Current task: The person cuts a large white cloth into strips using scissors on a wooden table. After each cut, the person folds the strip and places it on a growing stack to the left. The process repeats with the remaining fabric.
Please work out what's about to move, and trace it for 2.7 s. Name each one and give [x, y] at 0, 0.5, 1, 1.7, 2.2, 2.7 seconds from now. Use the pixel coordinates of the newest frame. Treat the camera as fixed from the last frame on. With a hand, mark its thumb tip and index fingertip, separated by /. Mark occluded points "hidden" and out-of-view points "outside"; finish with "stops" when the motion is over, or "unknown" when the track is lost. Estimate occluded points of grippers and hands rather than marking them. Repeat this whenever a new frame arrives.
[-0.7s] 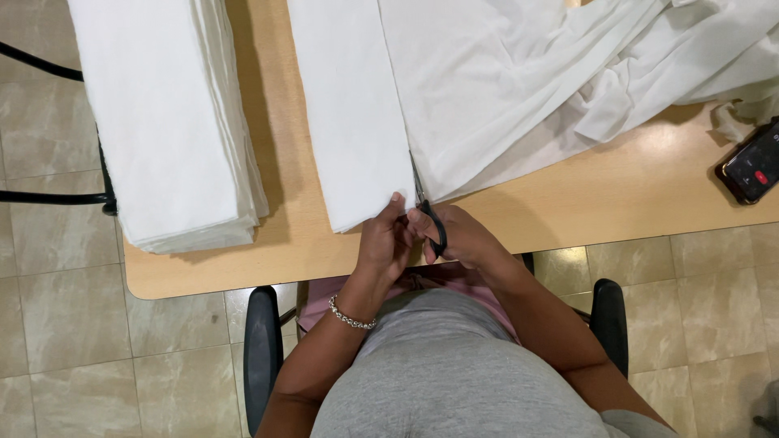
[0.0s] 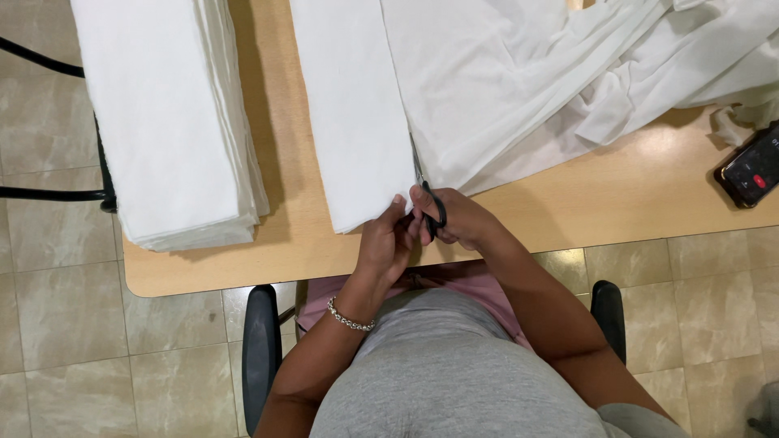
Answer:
black-handled scissors: [425, 186] [421, 178] [420, 173] [418, 163] [417, 155] [417, 144]
right hand: [410, 181]/[417, 216] [406, 176]/[416, 210] [404, 172]/[415, 206] [398, 164]/[413, 195] [395, 155]/[412, 187] [400, 143]/[414, 180]

